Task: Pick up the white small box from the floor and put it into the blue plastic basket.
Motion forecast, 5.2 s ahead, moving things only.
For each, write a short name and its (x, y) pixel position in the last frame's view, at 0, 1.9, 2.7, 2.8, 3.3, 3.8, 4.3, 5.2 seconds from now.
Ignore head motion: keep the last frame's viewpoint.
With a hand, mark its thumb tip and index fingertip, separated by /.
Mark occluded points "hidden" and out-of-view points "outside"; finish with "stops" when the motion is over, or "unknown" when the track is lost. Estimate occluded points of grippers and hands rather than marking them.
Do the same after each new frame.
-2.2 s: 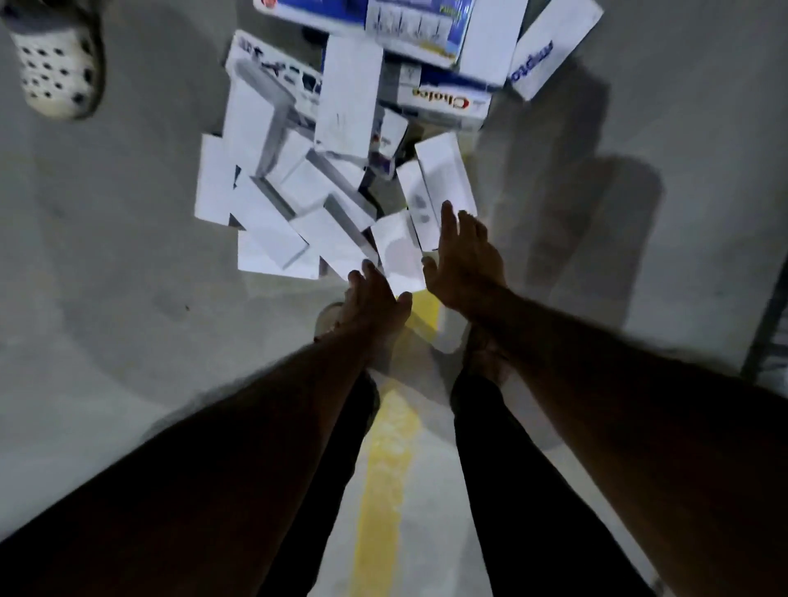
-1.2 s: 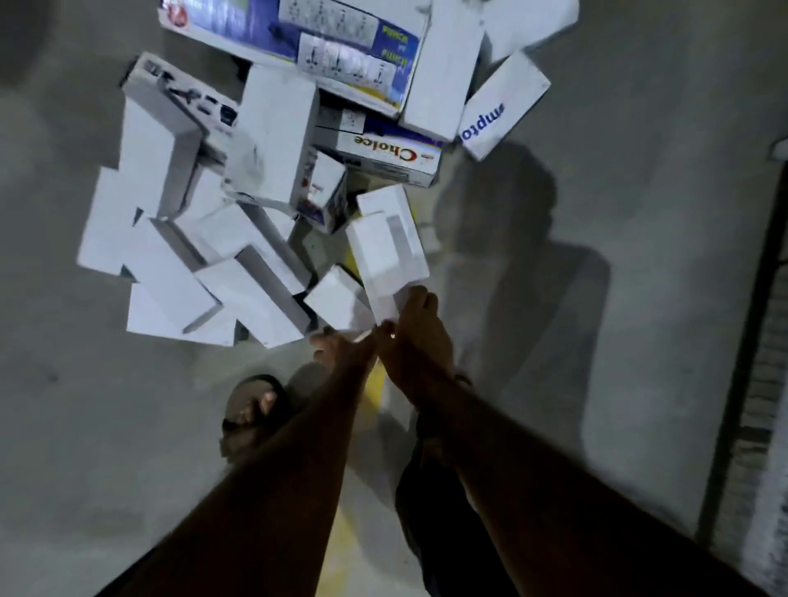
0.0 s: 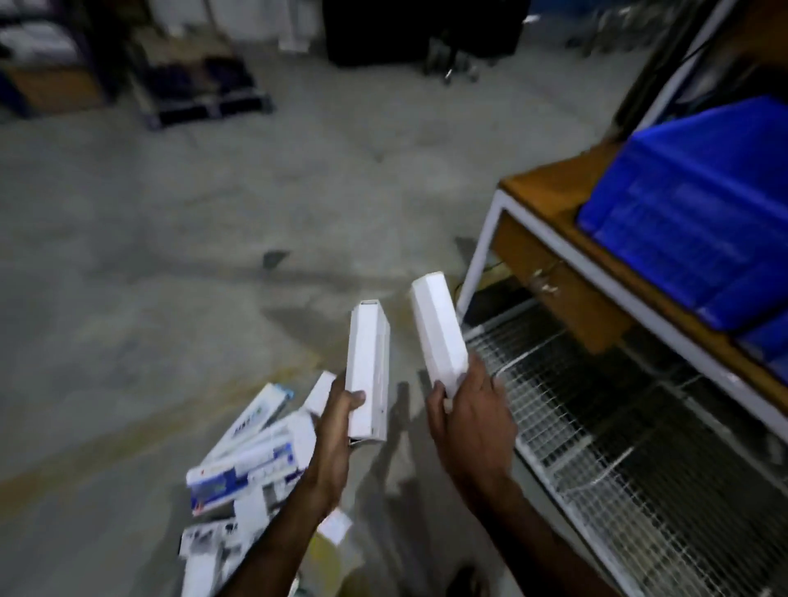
small white box: (368, 367) (682, 205) (715, 197) stops
small white box: (440, 332) (741, 224) outside stops
small white box: (334, 527) (334, 527) (334, 527) (334, 527) (334, 527) (334, 527) (334, 527) (316, 511)
left hand: (365, 398)/(370, 370) (691, 220)/(674, 194) (622, 209)/(596, 161) (578, 254)/(550, 204) (360, 497)/(300, 459) (236, 593)/(170, 575) (259, 525)/(209, 522) (277, 521)/(244, 517)
right hand: (436, 384)/(465, 353) (723, 227)/(730, 239) (635, 203)/(648, 162) (599, 240)/(603, 198) (418, 438)/(398, 383) (333, 520)/(316, 469) (320, 487)/(305, 451) (321, 534)/(321, 495)

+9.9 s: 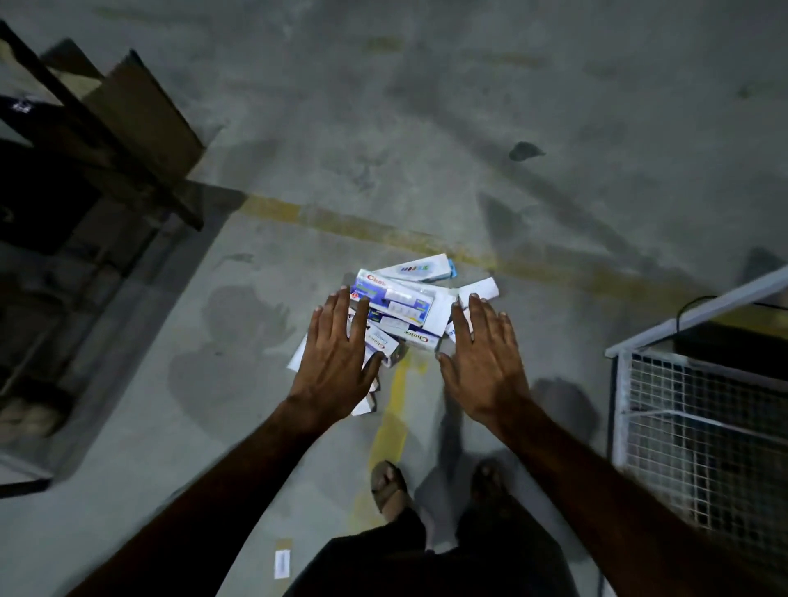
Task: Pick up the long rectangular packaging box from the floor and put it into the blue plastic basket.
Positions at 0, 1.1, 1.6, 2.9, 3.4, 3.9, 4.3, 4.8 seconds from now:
left hand: (380, 349)/(358, 302) (384, 308)/(390, 272) (383, 291)/(384, 276) outside unknown
right hand: (442, 355)/(462, 308) (415, 316)/(421, 284) (410, 313)/(414, 287) unknown

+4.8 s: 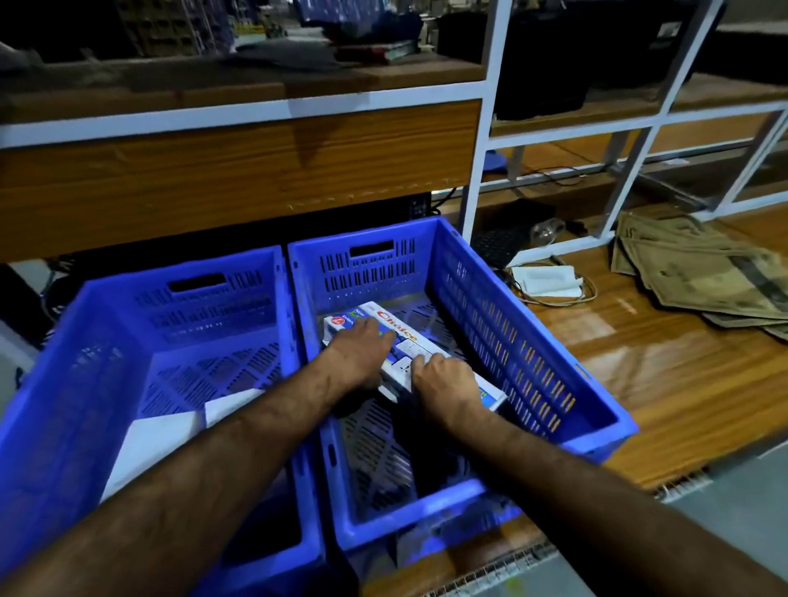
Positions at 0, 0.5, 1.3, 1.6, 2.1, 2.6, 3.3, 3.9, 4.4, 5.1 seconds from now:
long blue and white Choice power strip box: (409, 357) (425, 401) stops
left hand: (378, 379)/(388, 331) (355, 372)/(318, 315) unknown
right hand: (419, 373)/(422, 354) (378, 370)/(385, 313) unknown

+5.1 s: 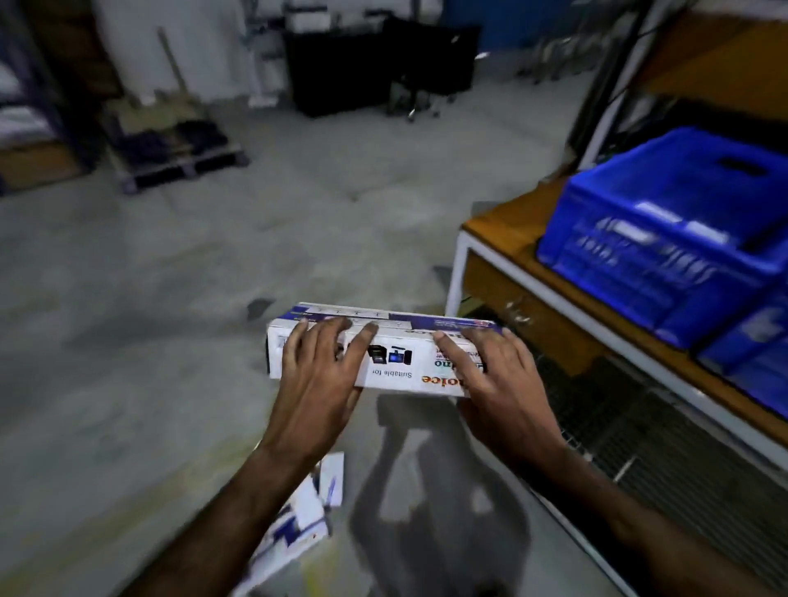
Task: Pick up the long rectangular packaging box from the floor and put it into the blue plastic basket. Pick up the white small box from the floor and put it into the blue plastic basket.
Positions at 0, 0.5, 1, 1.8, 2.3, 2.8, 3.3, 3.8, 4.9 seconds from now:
long white Choice Lumino box: (384, 352) (745, 173) outside outside outside stops
left hand: (354, 379)/(365, 325) (641, 203)/(727, 120) outside outside outside outside (570, 417)/(528, 369) outside (303, 496)/(267, 471)
right hand: (469, 402)/(448, 336) outside outside outside outside outside (600, 407)/(593, 344) outside/(354, 582) (320, 473)/(326, 439)

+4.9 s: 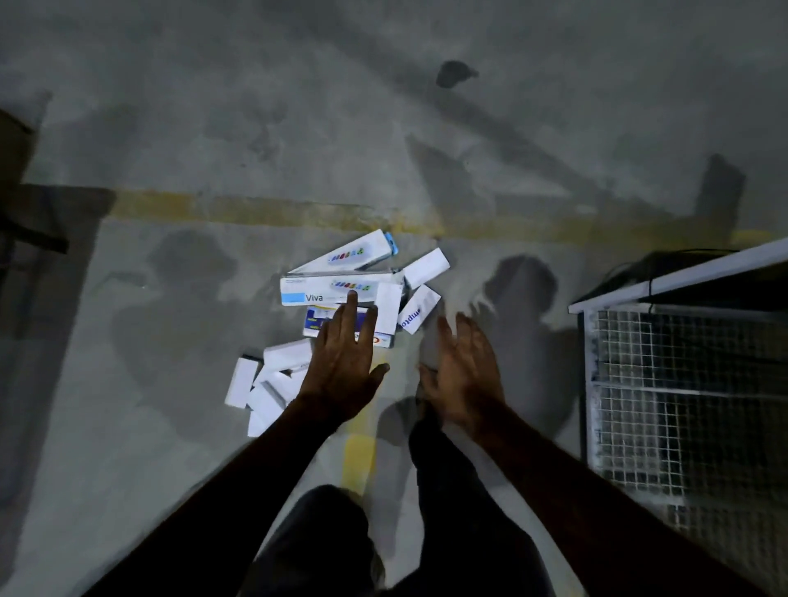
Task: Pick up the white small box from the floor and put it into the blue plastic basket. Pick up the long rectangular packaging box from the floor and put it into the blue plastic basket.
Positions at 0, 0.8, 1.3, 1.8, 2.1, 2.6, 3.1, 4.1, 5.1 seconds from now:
small white box: (388, 308) (389, 301) (387, 290) (485, 200) outside hidden hidden outside outside
small white box with blue lettering: (419, 309) (422, 301) (428, 298) (543, 253) outside hidden hidden hidden hidden
left hand: (388, 369)/(368, 311) (405, 315)/(380, 291) (399, 313)/(376, 284) (484, 236)/(470, 181) outside unknown
right hand: (420, 360)/(448, 323) (405, 308)/(431, 297) (406, 310)/(440, 295) (493, 280)/(587, 235) outside unknown

